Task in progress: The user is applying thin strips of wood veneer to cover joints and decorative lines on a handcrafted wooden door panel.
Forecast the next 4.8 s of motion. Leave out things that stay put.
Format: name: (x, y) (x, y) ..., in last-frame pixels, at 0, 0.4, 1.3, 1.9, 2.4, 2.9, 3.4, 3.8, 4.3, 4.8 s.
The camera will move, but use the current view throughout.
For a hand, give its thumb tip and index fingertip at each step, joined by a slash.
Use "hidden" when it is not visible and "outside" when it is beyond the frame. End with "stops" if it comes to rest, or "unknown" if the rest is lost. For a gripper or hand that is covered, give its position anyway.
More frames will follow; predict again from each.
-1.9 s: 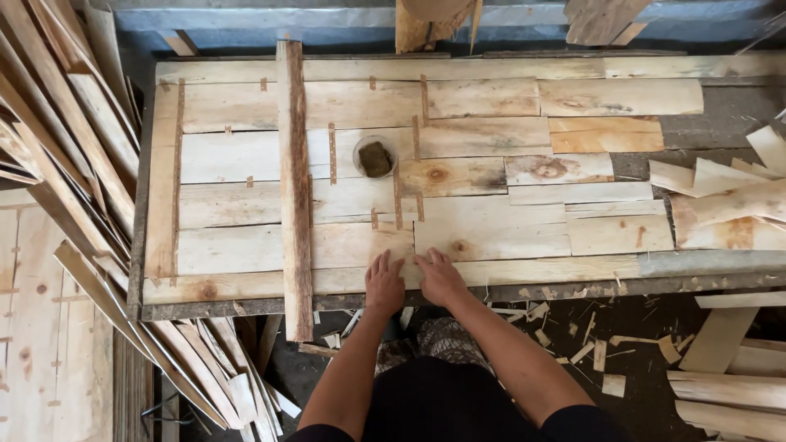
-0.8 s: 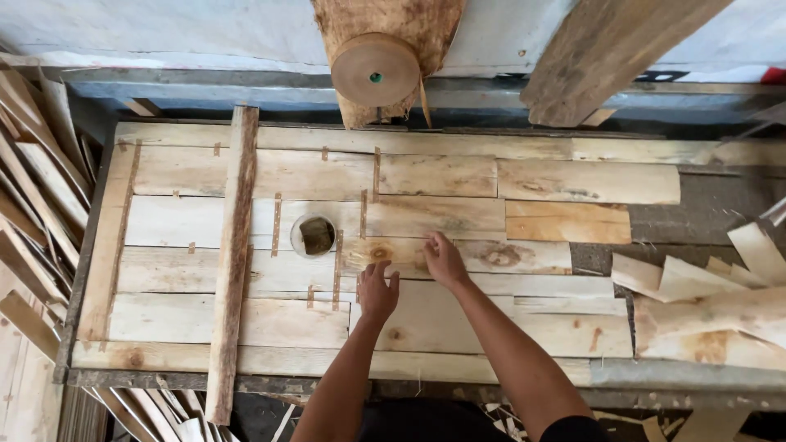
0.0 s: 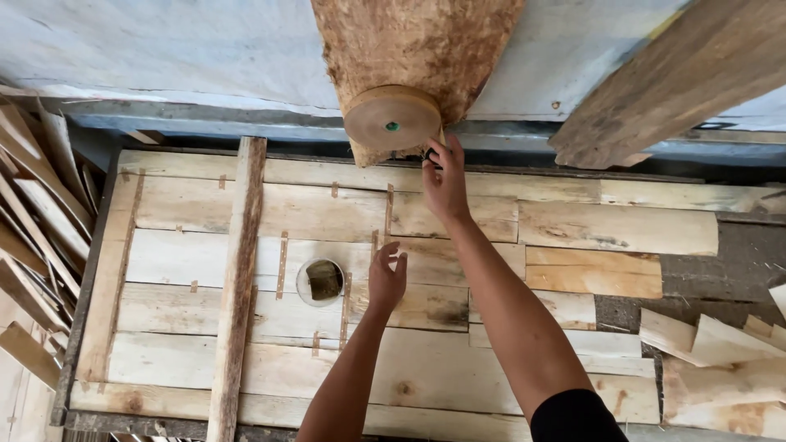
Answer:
long curled strip of brown tape: (441, 139) (400, 173) (394, 209) (392, 215) (404, 217) (398, 221) (386, 205) (384, 211) (388, 229) (401, 262)
left hand: (404, 255)/(397, 244) (381, 229)/(386, 222) (387, 240)/(362, 236) (370, 217)/(364, 214) (389, 199)/(379, 193) (416, 169)/(415, 166) (427, 184)/(426, 186) (430, 209)/(425, 209) (416, 258)/(409, 237) (414, 317)/(420, 296)
right hand: (425, 164)/(428, 140) (405, 200)/(401, 201) (418, 174)/(417, 157) (415, 189)/(426, 173) (431, 154)/(440, 158) (418, 163)/(422, 168) (431, 164)/(436, 166) (426, 168)/(434, 158) (415, 244)/(415, 236) (452, 290)/(454, 284)

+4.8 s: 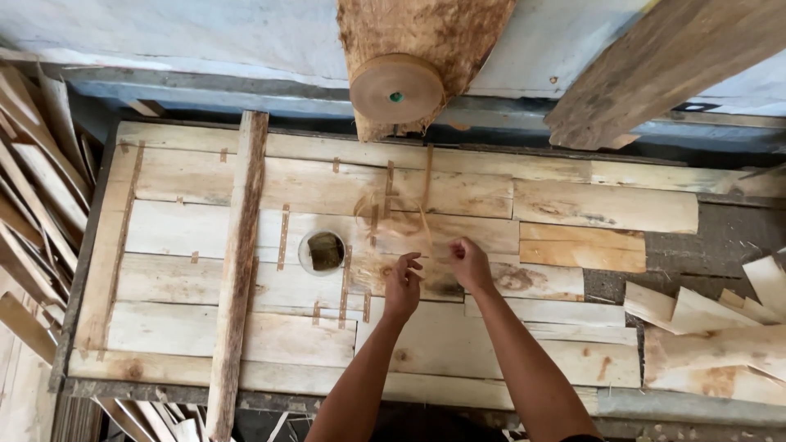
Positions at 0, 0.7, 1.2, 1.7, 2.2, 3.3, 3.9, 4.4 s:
long curled strip of brown tape: (399, 223) (411, 217) (411, 225) (408, 244) (435, 243) (453, 282) (487, 271) (514, 275)
left hand: (412, 275)/(418, 255) (434, 305)/(444, 300) (433, 301)/(433, 289) (435, 297)/(431, 295) (435, 297)/(428, 297) (438, 291)/(430, 293) (434, 300)/(421, 304) (439, 296)/(431, 297)
right hand: (449, 251)/(450, 247) (431, 276)/(428, 283) (460, 268)/(458, 265) (508, 257)/(515, 243) (506, 263)/(506, 259) (472, 275)/(477, 252) (532, 258)/(532, 255) (444, 301)/(439, 284)

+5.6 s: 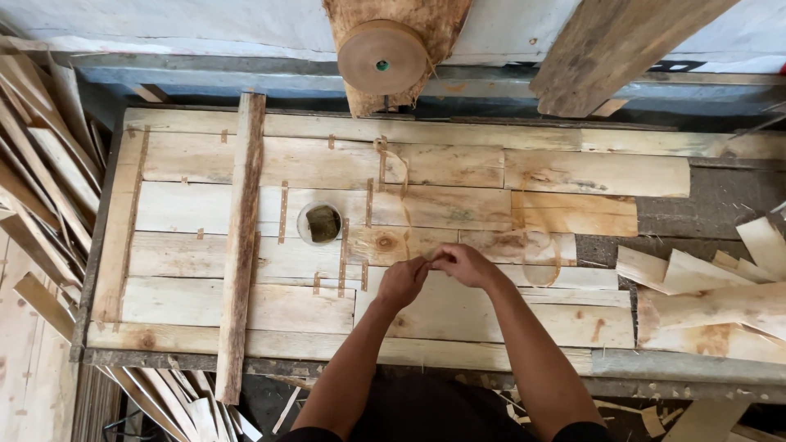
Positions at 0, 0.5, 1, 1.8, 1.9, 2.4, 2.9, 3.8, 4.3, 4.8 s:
long curled strip of brown tape: (522, 241) (526, 234) (528, 245) (530, 259) (529, 259) (528, 254) (532, 257) (508, 258) stops
short strip of brown tape: hidden hidden hidden hidden hidden hidden (375, 288) (358, 292) (356, 293) hidden
left hand: (427, 266)/(426, 265) (400, 257)/(404, 252) (419, 259)/(419, 263) (429, 264)/(426, 258) (433, 265)/(431, 263) (434, 264)/(430, 266) (418, 260)/(420, 253) (345, 260)/(348, 264) (340, 264)/(341, 264) (353, 255)/(355, 252)
right hand: (433, 265)/(433, 260) (548, 223)/(554, 216) (428, 258)/(427, 249) (443, 255)/(442, 254) (440, 260)/(440, 260) (437, 260)/(442, 262) (478, 240)/(485, 211) (334, 246)/(330, 227) (327, 246)/(315, 225) (353, 224)/(349, 212)

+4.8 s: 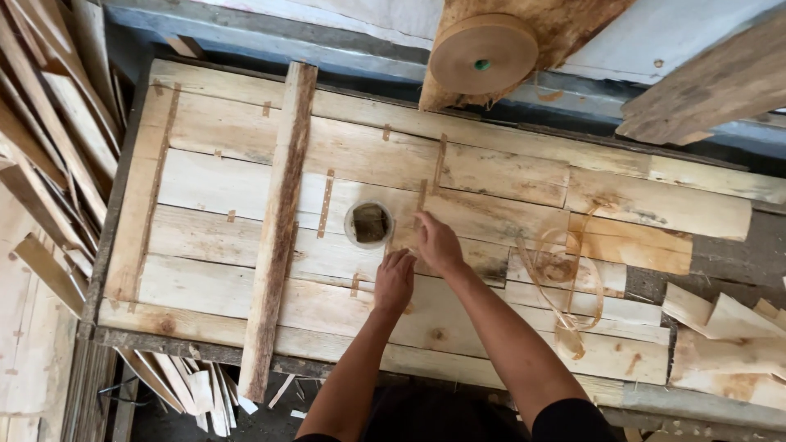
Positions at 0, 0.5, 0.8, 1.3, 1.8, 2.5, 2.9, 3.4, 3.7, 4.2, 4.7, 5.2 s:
short strip of brown tape: hidden hidden hidden hidden hidden hidden hidden (436, 283) (453, 301) (456, 323) (445, 307) (404, 262)
left hand: (411, 263)/(412, 259) (412, 264)/(414, 263) (413, 265)/(414, 262) (413, 266)/(415, 263) (413, 266)/(415, 265) (413, 266)/(415, 264) (412, 268)/(417, 263) (437, 294)/(432, 273) (453, 308)/(451, 303) (459, 322)/(459, 326) (438, 320)/(444, 324) (388, 286)/(393, 287)
right hand: (418, 231)/(412, 217) (431, 249)/(417, 234) (433, 252)/(412, 236) (435, 254)/(414, 231) (433, 247)/(424, 222) (435, 252)/(415, 236) (434, 251)/(423, 228) (439, 291)/(436, 274) (457, 295)/(455, 284) (460, 313)/(458, 317) (444, 316)/(447, 289) (412, 254)/(417, 247)

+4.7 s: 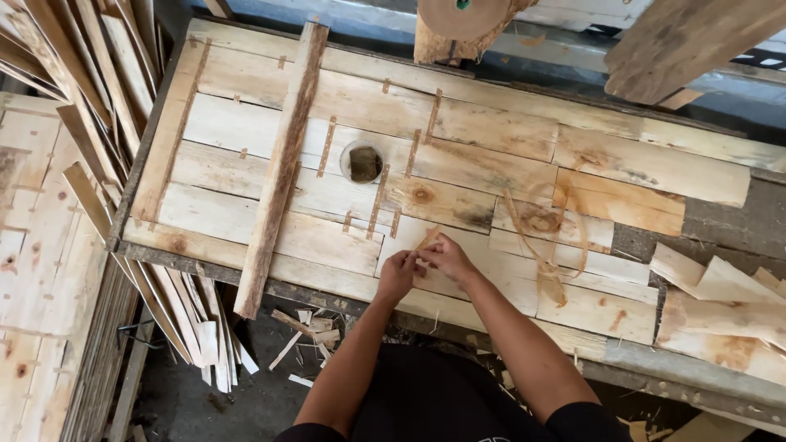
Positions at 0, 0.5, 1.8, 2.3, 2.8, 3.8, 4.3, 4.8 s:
short strip of brown tape: (424, 244) (386, 198) (363, 169) (362, 171) (357, 191) (346, 206) (349, 211) (386, 255)
left hand: (415, 252)/(421, 259) (371, 218)/(377, 223) (361, 179)/(362, 198) (361, 185)/(362, 203) (351, 204)/(353, 224) (340, 231)/(340, 249) (345, 238)/(347, 254) (375, 288)/(374, 291)
right hand: (422, 251)/(429, 231) (397, 193)/(402, 189) (361, 179)/(399, 165) (362, 176)/(397, 163) (368, 176)/(398, 169) (392, 161)/(406, 162) (372, 171)/(377, 172) (405, 212)/(412, 213)

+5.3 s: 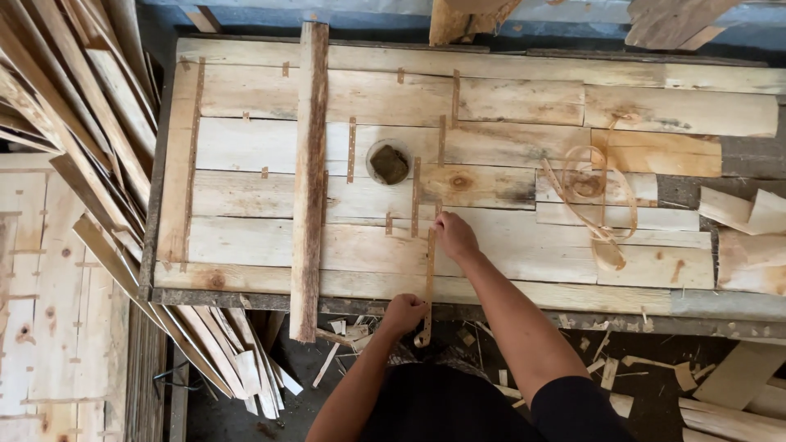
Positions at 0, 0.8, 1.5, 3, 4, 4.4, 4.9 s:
left hand: (427, 307)/(420, 314) (428, 304)/(421, 309) (417, 270)/(414, 256) (412, 269)/(413, 239) (413, 269)/(415, 238) stops

